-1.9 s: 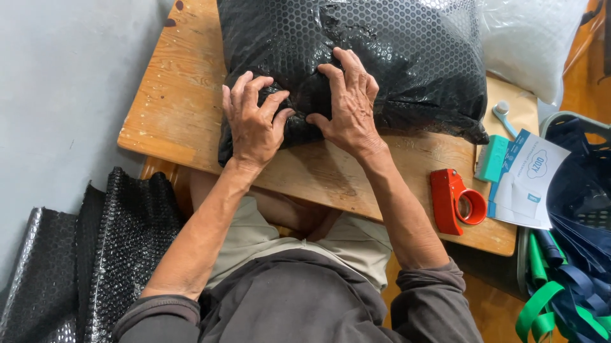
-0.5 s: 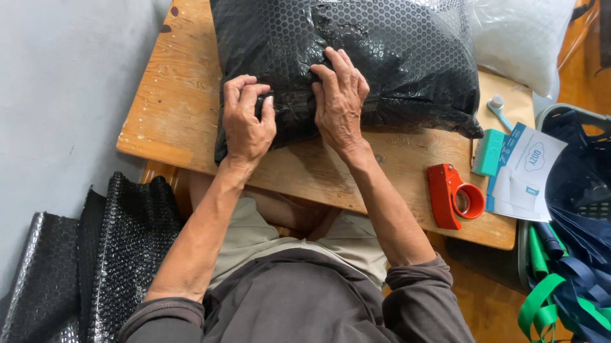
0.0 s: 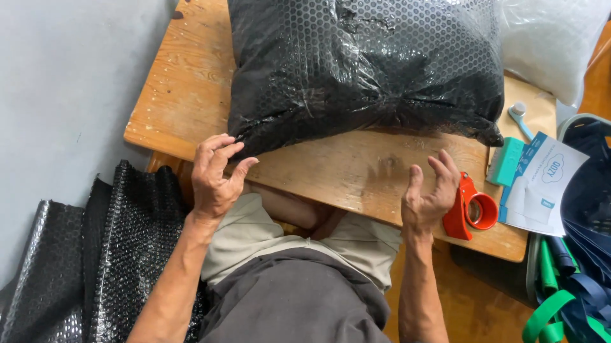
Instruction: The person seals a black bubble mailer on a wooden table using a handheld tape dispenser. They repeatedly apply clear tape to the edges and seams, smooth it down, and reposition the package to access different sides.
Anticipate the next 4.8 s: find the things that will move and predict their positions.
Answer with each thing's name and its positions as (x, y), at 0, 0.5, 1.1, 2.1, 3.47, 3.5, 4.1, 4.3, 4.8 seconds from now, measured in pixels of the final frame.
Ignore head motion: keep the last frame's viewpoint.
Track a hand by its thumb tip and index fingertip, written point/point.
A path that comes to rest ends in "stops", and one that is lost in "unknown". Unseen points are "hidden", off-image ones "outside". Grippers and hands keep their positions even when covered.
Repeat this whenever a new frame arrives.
red tape dispenser: (468, 207) (466, 203) (458, 197) (329, 229) (318, 236) (318, 236) (320, 229) (327, 232) (373, 201)
left hand: (256, 157)/(242, 145) (241, 145)/(237, 141) (223, 142)/(217, 143) (317, 195)/(307, 174) (306, 187)/(292, 170) (307, 187)/(293, 170) (316, 195)/(304, 174) (333, 218)/(326, 203) (375, 286)/(392, 280)
right hand: (414, 166)/(430, 158) (450, 212)/(489, 214) (438, 204)/(462, 210) (322, 238)/(325, 231) (312, 260)/(323, 245) (312, 261)/(323, 245) (311, 253)/(326, 243) (309, 248)/(325, 239) (350, 213)/(361, 194)

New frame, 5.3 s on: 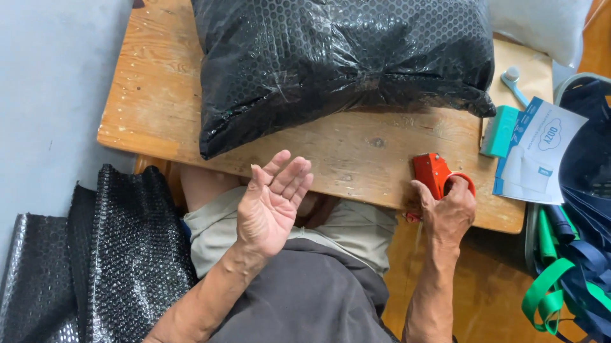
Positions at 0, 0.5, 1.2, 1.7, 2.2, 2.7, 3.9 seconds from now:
black bubble mailer package: (344, 59) (344, 59) (344, 59) (344, 59) (310, 25) (320, 28) (308, 32)
piece of clear tape: hidden (309, 183) (321, 197) (270, 165) (243, 126) (235, 115) (218, 128)
left hand: (253, 167)/(285, 152) (253, 180)/(285, 163) (230, 173)/(192, 147) (240, 133)/(228, 122) (224, 124)/(208, 106) (220, 116)/(204, 114) (210, 114)/(211, 119)
right hand: (413, 184)/(452, 179) (317, 184)/(309, 178) (318, 207)/(326, 208) (271, 179)/(279, 168) (249, 136)/(253, 125) (243, 118)/(247, 109) (227, 131)/(219, 121)

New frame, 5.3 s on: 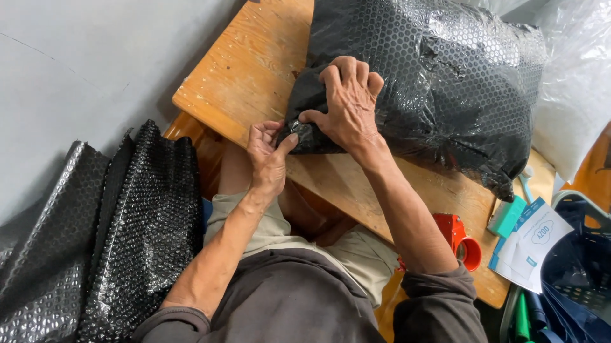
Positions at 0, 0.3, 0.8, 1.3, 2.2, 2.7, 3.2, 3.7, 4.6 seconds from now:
black bubble mailer package: (420, 88) (421, 88) (420, 89) (420, 92) (426, 91) (425, 88) (426, 89) (436, 91) (434, 102)
red tape dispenser: (456, 240) (456, 240) (456, 240) (456, 240) (456, 240) (456, 240) (456, 240) (456, 240) (507, 269)
left hand: (295, 137)/(275, 126) (295, 138)/(271, 128) (292, 125)/(274, 116) (291, 125)/(273, 118) (298, 134)/(290, 127) (297, 132)/(289, 124) (286, 122)/(274, 122) (290, 137)/(276, 127) (288, 137)/(280, 125)
right hand: (300, 121)/(325, 82) (289, 132)/(318, 87) (299, 116)/(327, 87) (304, 128)/(330, 99) (303, 130)/(331, 106) (308, 115)/(330, 102) (298, 115)/(329, 98) (341, 153)/(380, 131) (487, 268)/(492, 280)

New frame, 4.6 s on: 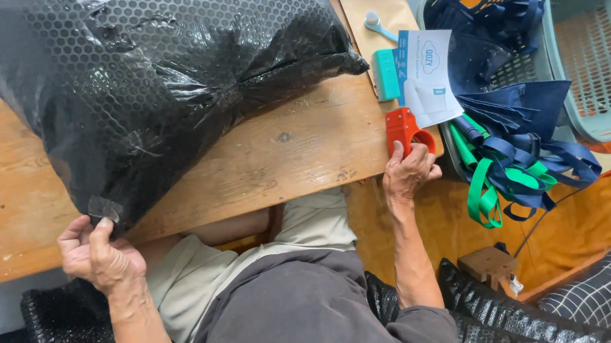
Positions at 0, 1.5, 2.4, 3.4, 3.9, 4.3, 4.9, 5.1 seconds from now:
black bubble mailer package: (167, 81) (178, 109) (170, 118) (228, 112) (225, 113) (223, 104) (181, 98) (176, 101)
left hand: (107, 222)/(86, 222) (148, 210)/(92, 191) (27, 220)/(46, 199) (356, 277)/(341, 218) (278, 208)/(238, 155) (192, 193)/(158, 134) (112, 148)/(36, 114) (117, 148)/(41, 115)
right hand: (398, 142)/(410, 148) (295, 140)/(300, 106) (254, 150)/(263, 99) (333, 144)/(313, 142) (264, 171)/(278, 116) (271, 150)/(290, 90) (263, 233)/(266, 196) (299, 168)/(320, 123)

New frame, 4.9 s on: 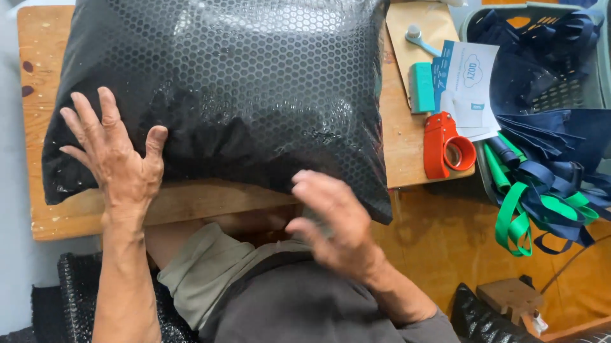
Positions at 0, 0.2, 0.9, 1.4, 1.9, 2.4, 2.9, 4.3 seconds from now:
black bubble mailer package: (224, 91) (222, 92) (230, 98) (225, 94) (223, 113) stops
red tape dispenser: (446, 146) (446, 146) (446, 146) (445, 143) (377, 241) (301, 241) (287, 249) (286, 248)
left hand: (162, 128)/(103, 90) (166, 128)/(106, 92) (339, 153)/(335, 146) (350, 130)/(343, 121) (295, 202)/(316, 180) (278, 212)/(266, 196) (258, 214)/(238, 197) (238, 210)/(217, 198)
right hand: (290, 224)/(299, 188) (329, 168)/(356, 126) (385, 155)/(408, 133) (429, 153)/(446, 161) (375, 259)/(378, 246) (304, 253)/(307, 242) (290, 260)/(300, 256) (287, 274)/(299, 260)

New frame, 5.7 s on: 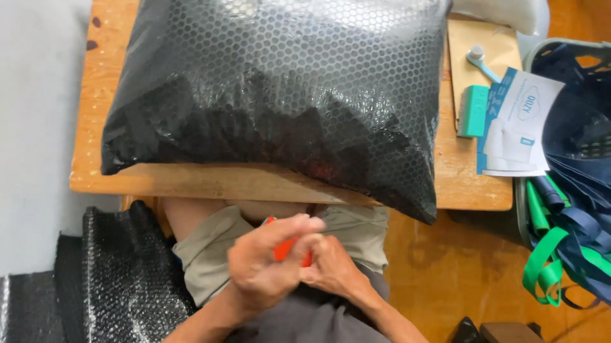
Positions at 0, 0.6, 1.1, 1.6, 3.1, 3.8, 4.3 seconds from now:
red tape dispenser: (289, 248) (473, 181) (501, 187) stops
piece of clear tape: hidden (339, 195) (375, 190) (383, 194) (400, 139) (395, 141) (395, 142)
left hand: (313, 238)/(307, 223) (292, 204)/(306, 178) (307, 189)/(336, 165) (334, 207)/(347, 165) (395, 152)/(402, 109) (394, 173)/(404, 88) (394, 173)/(403, 94)
right hand: (270, 248)/(280, 225) (450, 193)/(480, 194) (442, 200)/(443, 188) (389, 197)/(389, 194) (418, 138)/(420, 137) (407, 136)/(411, 136) (405, 134)/(410, 138)

